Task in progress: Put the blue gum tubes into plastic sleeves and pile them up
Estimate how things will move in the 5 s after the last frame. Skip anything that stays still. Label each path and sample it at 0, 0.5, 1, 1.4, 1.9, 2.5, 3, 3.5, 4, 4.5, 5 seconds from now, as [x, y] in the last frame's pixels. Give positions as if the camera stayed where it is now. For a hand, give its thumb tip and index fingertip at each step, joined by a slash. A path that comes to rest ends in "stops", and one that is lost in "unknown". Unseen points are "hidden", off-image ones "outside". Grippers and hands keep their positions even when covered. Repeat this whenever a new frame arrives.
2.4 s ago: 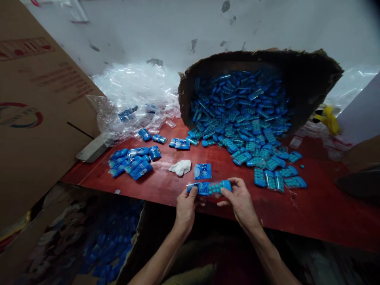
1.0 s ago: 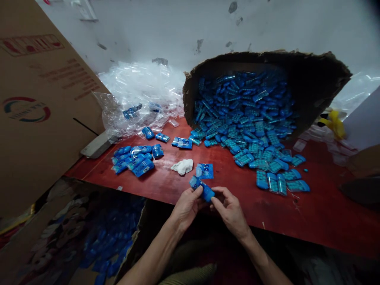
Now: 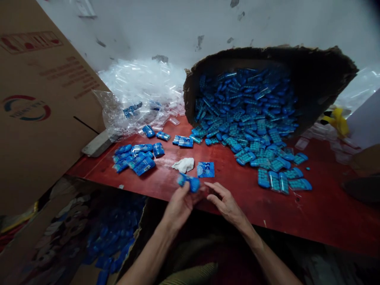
blue gum tube: [191, 184] [122, 170] stops
blue plastic sleeve: [188, 183] [122, 170] stops
blue plastic sleeve: hidden [205, 168] [202, 174] [202, 178] [205, 178] [209, 181] [206, 185] stops
left hand: [188, 181]/[195, 181] [187, 182]/[190, 182] [205, 177]/[206, 179] [206, 179]/[206, 180] [208, 176]/[208, 178] [211, 180]/[212, 183] [203, 180]/[204, 188] [202, 181]/[204, 189] [209, 187]/[210, 187] [209, 190]/[210, 189] [204, 186]/[206, 189]
right hand: [209, 195]/[205, 183] [211, 169]/[210, 171] [209, 179]/[207, 175] [207, 178]/[207, 182] [211, 176]/[211, 183] [212, 176]/[212, 179] [246, 177]/[248, 172] [233, 178]/[230, 172] [217, 181]/[214, 174] [213, 191]/[210, 180] [244, 174]/[244, 167]

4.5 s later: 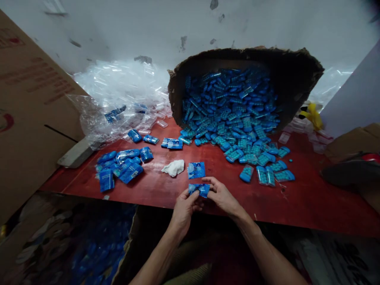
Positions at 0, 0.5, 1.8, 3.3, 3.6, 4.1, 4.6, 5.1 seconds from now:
blue gum tube: [246, 173] [247, 171] [215, 190] [203, 186] [201, 182] [193, 183] [195, 184] [198, 186]
blue plastic sleeve: [199, 190] [197, 189] [198, 187] [200, 184] [199, 182] [192, 183] [194, 184] [197, 186]
left hand: [200, 192]/[201, 191] [195, 188]/[197, 191] [193, 186]/[199, 189] [200, 185]/[206, 183] [201, 184]/[208, 184] [197, 183]/[204, 181] [197, 184]/[200, 181] [199, 187]/[206, 187]
right hand: [204, 192]/[201, 181] [233, 172]/[233, 165] [214, 196]/[209, 181] [208, 198]/[202, 173] [206, 193]/[200, 174] [202, 186]/[199, 177] [203, 189]/[200, 179] [205, 195]/[202, 177]

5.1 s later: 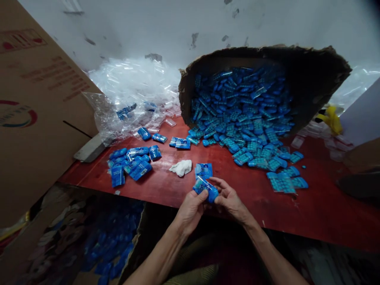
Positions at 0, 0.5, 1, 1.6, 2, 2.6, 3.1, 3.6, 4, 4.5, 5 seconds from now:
blue gum tube: [208, 190] [193, 187] hidden hidden hidden hidden hidden hidden hidden hidden hidden
blue plastic sleeve: [205, 188] [191, 186] hidden hidden hidden hidden hidden hidden hidden hidden hidden
blue gum tube: [277, 184] [277, 184] [277, 184] [277, 184] [277, 184] [277, 184] [277, 184] [277, 184] [268, 176] [231, 177] [231, 175]
blue plastic sleeve: hidden hidden hidden [202, 171] [203, 173] [203, 180] [203, 177] [208, 179] [207, 182] [202, 185] [204, 187]
left hand: [208, 190]/[214, 190] [192, 186]/[197, 184] [172, 174]/[168, 167] [181, 171]/[183, 166] [182, 166]/[174, 154] [203, 179]/[203, 175] [205, 176]/[204, 177] [209, 179]/[209, 179] [205, 181]/[206, 187] [200, 184]/[202, 189] [204, 185]/[206, 189]
right hand: [213, 199]/[210, 179] [206, 199]/[202, 184] [191, 170]/[191, 162] [206, 170]/[205, 170] [210, 169]/[208, 170] [208, 178]/[208, 178] [207, 176]/[209, 178] [216, 174]/[215, 180] [262, 179]/[269, 177] [235, 175]/[234, 164] [208, 181]/[207, 171]

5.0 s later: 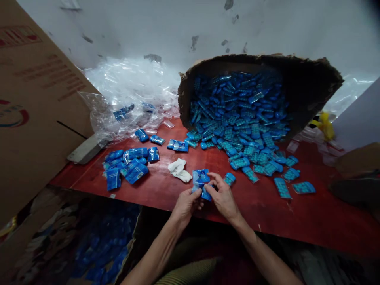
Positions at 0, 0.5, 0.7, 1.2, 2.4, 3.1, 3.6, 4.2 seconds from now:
blue gum tube: [229, 180] [226, 183] [224, 186] [221, 188] [220, 189] [218, 190] [216, 192] [214, 194]
left hand: [203, 189]/[204, 193] [197, 187]/[199, 192] [197, 187]/[199, 192] [197, 189]/[199, 192] [195, 187]/[199, 191] [194, 188]/[198, 193] [194, 188]/[197, 193] [198, 189]/[199, 191]
right hand: [207, 185]/[206, 175] [226, 183]/[225, 174] [224, 183]/[227, 179] [223, 190]/[221, 182] [220, 188]/[220, 187] [220, 190]/[219, 188] [218, 194]/[217, 189] [218, 195]/[215, 189]

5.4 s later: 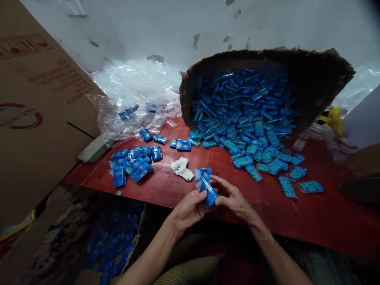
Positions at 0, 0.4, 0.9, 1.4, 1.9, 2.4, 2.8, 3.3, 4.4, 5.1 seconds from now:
blue gum tube: [209, 192] [210, 192] [208, 192] [207, 192] [198, 186] hidden hidden hidden hidden hidden
blue plastic sleeve: [207, 189] [207, 189] [205, 190] [205, 190] [195, 185] hidden hidden hidden hidden hidden
blue gum tube: hidden hidden hidden hidden hidden hidden hidden hidden [251, 161] [221, 180]
blue plastic sleeve: hidden hidden hidden hidden hidden [201, 173] [201, 172] [201, 175] [202, 184] [201, 182]
left hand: [208, 192]/[214, 191] [210, 189]/[216, 187] [208, 188]/[215, 188] [210, 193]/[217, 188] [196, 185]/[203, 182] [180, 178]/[182, 176] [198, 182]/[197, 181] [202, 178]/[203, 177] [201, 181]/[202, 186] [199, 181]/[201, 186]
right hand: [214, 201]/[210, 178] [217, 198]/[213, 181] [214, 196]/[214, 172] [215, 200]/[214, 174] [212, 199]/[210, 177] [205, 173]/[205, 173] [206, 172]/[207, 172] [206, 176]/[206, 172] [246, 165]/[246, 156] [225, 178]/[221, 174]

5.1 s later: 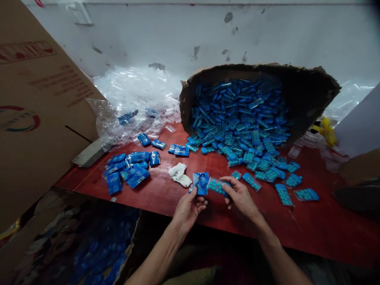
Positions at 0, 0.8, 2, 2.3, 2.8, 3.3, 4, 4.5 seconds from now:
blue gum tube: [218, 188] [212, 193] [205, 189] [158, 167] [141, 186] stops
blue plastic sleeve: [199, 188] [200, 190] [202, 188] [156, 167] [141, 186] stops
blue plastic sleeve: [201, 177] [201, 177] [201, 177] [201, 177] [200, 178] [198, 182] [202, 188] [200, 187]
left hand: [196, 188]/[199, 193] [202, 189]/[204, 190] [209, 193]/[212, 194] [153, 169]/[163, 168] [198, 187]/[197, 187] [201, 185]/[199, 183] [206, 185]/[204, 189] [199, 188]/[199, 193]
right hand: [223, 185]/[219, 181] [216, 195]/[212, 188] [210, 194]/[207, 183] [206, 185]/[204, 179] [206, 177]/[206, 180] [203, 183]/[203, 179] [208, 184]/[209, 193] [228, 178]/[232, 175]

